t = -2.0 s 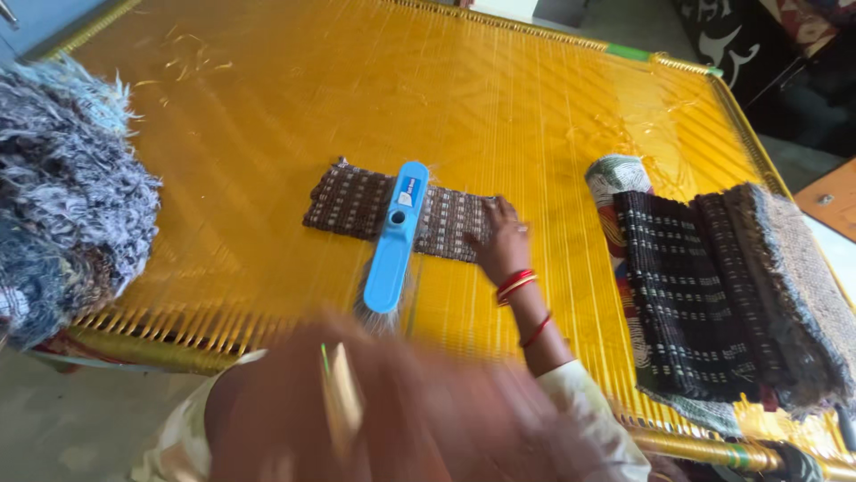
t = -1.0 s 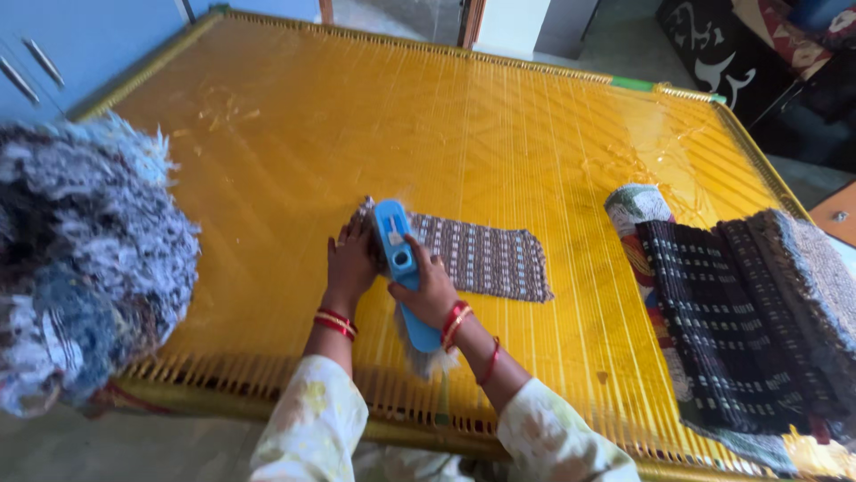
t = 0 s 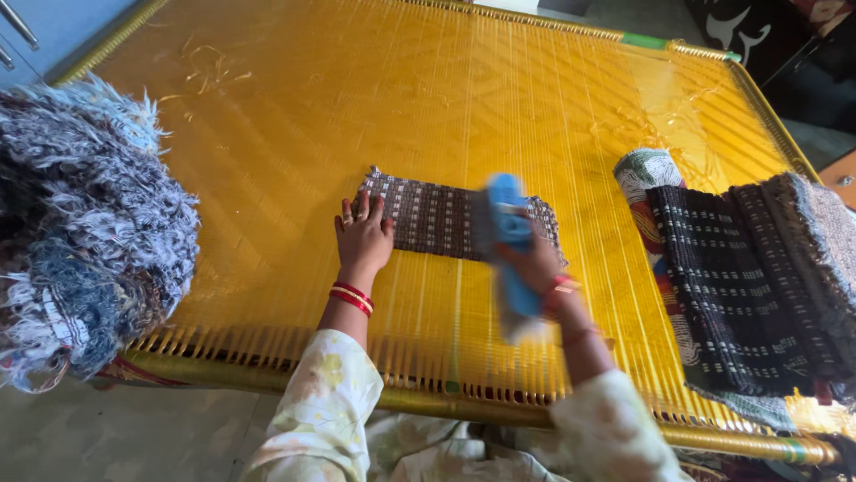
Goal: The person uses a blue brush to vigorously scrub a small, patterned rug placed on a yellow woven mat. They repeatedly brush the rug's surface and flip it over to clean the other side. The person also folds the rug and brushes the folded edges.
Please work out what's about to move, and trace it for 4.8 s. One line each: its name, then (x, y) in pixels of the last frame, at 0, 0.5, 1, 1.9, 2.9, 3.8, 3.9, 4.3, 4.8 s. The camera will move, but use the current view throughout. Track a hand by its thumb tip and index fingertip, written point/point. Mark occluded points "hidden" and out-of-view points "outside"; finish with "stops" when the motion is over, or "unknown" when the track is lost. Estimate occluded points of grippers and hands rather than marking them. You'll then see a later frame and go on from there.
blue brush with grey bristles: (512, 250) (432, 237) (565, 233) (565, 231) (506, 245) (382, 237) (381, 247) (551, 266) (456, 242)
left hand: (389, 218)/(378, 195) (389, 219)/(379, 194) (391, 218)/(380, 196) (390, 213)/(378, 195) (350, 211)/(335, 192) (359, 233)/(352, 235) (354, 232)/(351, 232) (365, 231)/(349, 231) (366, 228)/(349, 231)
right hand: (498, 248)/(519, 211) (424, 233)/(442, 190) (549, 227)/(580, 197) (549, 220)/(577, 191) (505, 249)/(534, 198) (439, 260)/(428, 206) (442, 265)/(427, 210) (577, 283)/(563, 236) (455, 235)/(474, 195)

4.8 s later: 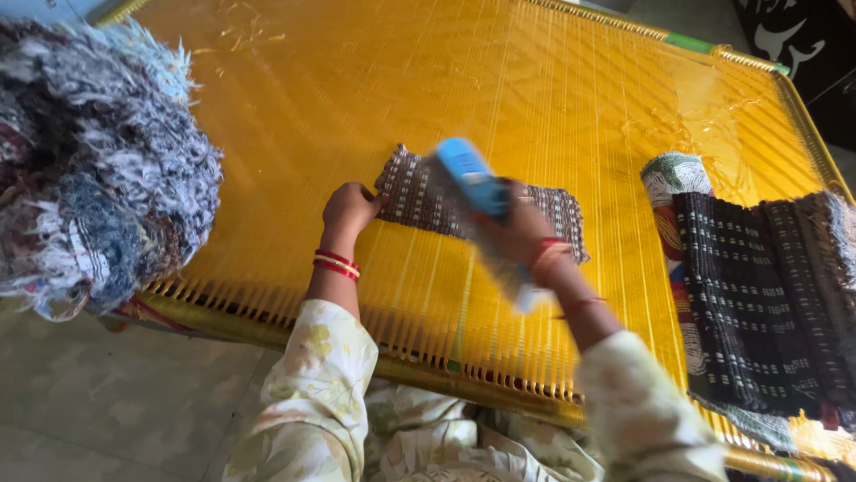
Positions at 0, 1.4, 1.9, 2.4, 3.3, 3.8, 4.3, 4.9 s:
blue brush with grey bristles: (488, 209) (454, 197) (598, 224) (451, 212) (655, 241) stops
small brown rug with white checks: (479, 205) (483, 210) (482, 206) (487, 210) (504, 216) (516, 206) (491, 205) (477, 205)
left hand: (388, 202)/(370, 204) (386, 188)/(366, 183) (394, 194)/(370, 181) (391, 197)/(373, 185) (483, 254)/(481, 219) (504, 205)/(501, 201) (477, 163)/(470, 162) (458, 241)/(461, 222)
right hand: (477, 218)/(500, 180) (445, 203)/(465, 167) (578, 216)/(609, 199) (444, 221)/(470, 189) (635, 245)/(670, 224) (638, 247)/(672, 231) (638, 247)/(672, 234) (632, 255)/(674, 223)

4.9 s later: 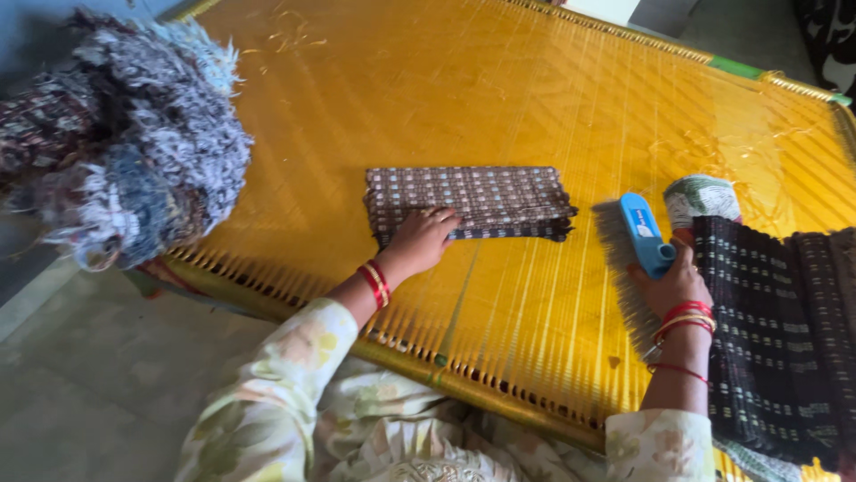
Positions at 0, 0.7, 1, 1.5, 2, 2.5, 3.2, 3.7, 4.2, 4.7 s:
blue brush with grey bristles: (654, 261) (654, 255) (652, 256) (650, 257) (647, 250) (430, 212) (450, 204) (613, 215) (404, 242) (412, 252)
small brown rug with white checks: (468, 202) (471, 200) (465, 202) (466, 201) (465, 197) (468, 196) (460, 199) (460, 196) (454, 197) (455, 192)
left hand: (452, 238)/(457, 219) (492, 191)/(490, 188) (476, 228)/(476, 227) (461, 229)/(455, 225) (392, 206)/(377, 168) (391, 214)/(365, 160) (396, 220)/(372, 166) (396, 219)/(370, 164) (328, 158)/(346, 161) (324, 152)/(344, 158)
right hand: (629, 268)/(679, 239) (632, 263)/(675, 249) (630, 264)/(671, 250) (629, 262)/(678, 238) (627, 252)/(670, 230) (427, 211)/(451, 179) (448, 202)/(464, 176) (592, 205)/(623, 184) (411, 239)/(426, 208) (414, 253)/(425, 219)

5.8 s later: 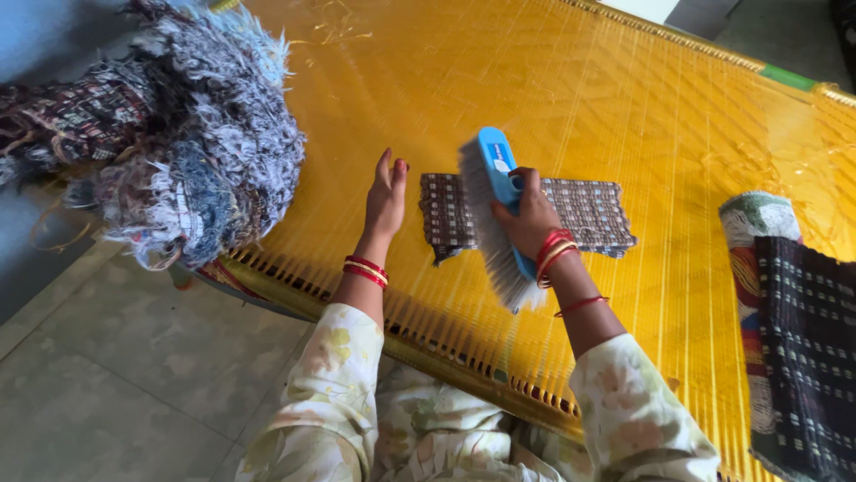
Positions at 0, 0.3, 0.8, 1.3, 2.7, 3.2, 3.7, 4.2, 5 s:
blue brush with grey bristles: (506, 206) (487, 219) (635, 257) (479, 226) (611, 231) (532, 220) (500, 220) (551, 264) (533, 225)
left hand: (398, 162)/(386, 150) (400, 166)/(385, 147) (444, 221)/(435, 181) (440, 227)/(418, 169) (423, 176)/(413, 164) (386, 160)/(397, 167) (379, 162)/(393, 168) (444, 217)/(431, 178) (456, 236)/(436, 172)
right hand: (488, 205)/(512, 173) (479, 227)/(496, 191) (621, 247)/(652, 225) (479, 229)/(499, 197) (594, 224)/(626, 198) (515, 221)/(538, 189) (482, 222)/(503, 191) (544, 263)/(566, 233) (527, 224)/(551, 194)

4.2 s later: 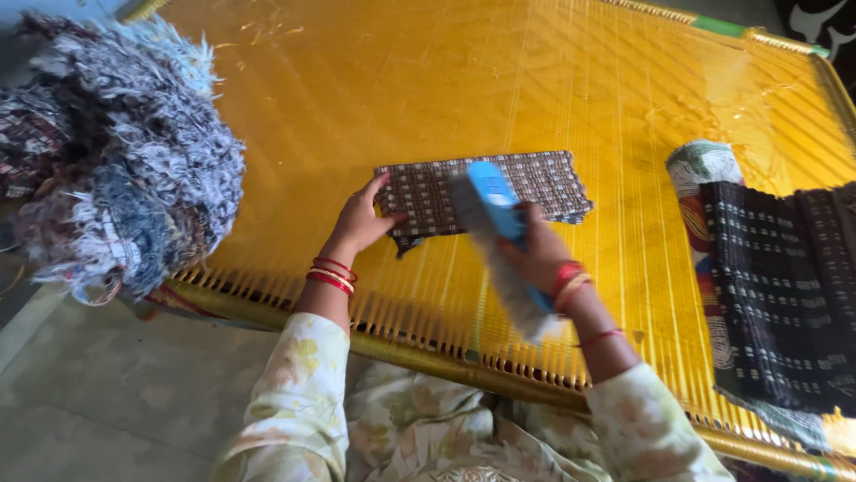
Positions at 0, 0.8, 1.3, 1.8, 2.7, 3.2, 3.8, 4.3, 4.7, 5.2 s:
blue brush with grey bristles: (510, 240) (489, 204) (678, 254) (686, 253) (688, 258) (691, 258) (688, 258) (675, 236) (496, 245) (621, 188)
small brown rug with white checks: (481, 195) (484, 193) (495, 197) (503, 199) (506, 195) (574, 209) (528, 213) (520, 208) (513, 204) (504, 205)
left hand: (400, 208)/(382, 171) (415, 226)/(386, 164) (427, 231)/(415, 184) (503, 240)/(497, 220) (500, 221)/(517, 216) (564, 179)/(595, 169) (487, 177)/(503, 164) (416, 203)/(412, 190) (414, 212)/(409, 192) (421, 216)/(411, 194)
right hand: (503, 240)/(520, 207) (482, 204)/(502, 171) (664, 240)/(708, 224) (669, 244)/(707, 225) (670, 248)/(709, 229) (673, 247)/(713, 228) (671, 248)/(708, 229) (652, 235)/(690, 212) (493, 252)/(502, 215) (598, 186)/(623, 159)

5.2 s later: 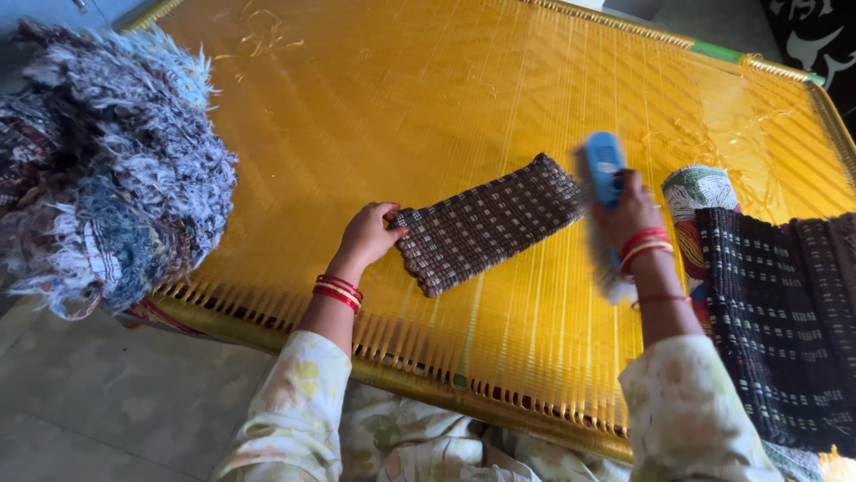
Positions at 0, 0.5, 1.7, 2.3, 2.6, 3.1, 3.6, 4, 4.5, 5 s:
blue brush with grey bristles: (609, 208) (573, 211) (450, 297) (485, 245) (437, 285) (605, 213) (564, 207) (508, 279) (622, 250) (587, 241)
left hand: (406, 230)/(397, 206) (399, 225)/(396, 214) (335, 185)/(340, 173) (339, 184)/(342, 174) (343, 182)/(345, 175) (407, 230)/(382, 186) (406, 232)/(385, 191) (406, 232)/(391, 195) (403, 230)/(396, 200) (402, 229)/(395, 201)
right hand: (585, 205)/(611, 178) (556, 212)/(573, 185) (455, 297)/(460, 256) (465, 258)/(478, 221) (436, 297)/(439, 253) (581, 211)/(608, 182) (558, 205)/(579, 178) (512, 290)/(520, 249) (603, 251)/(626, 221) (572, 245)/(588, 214)

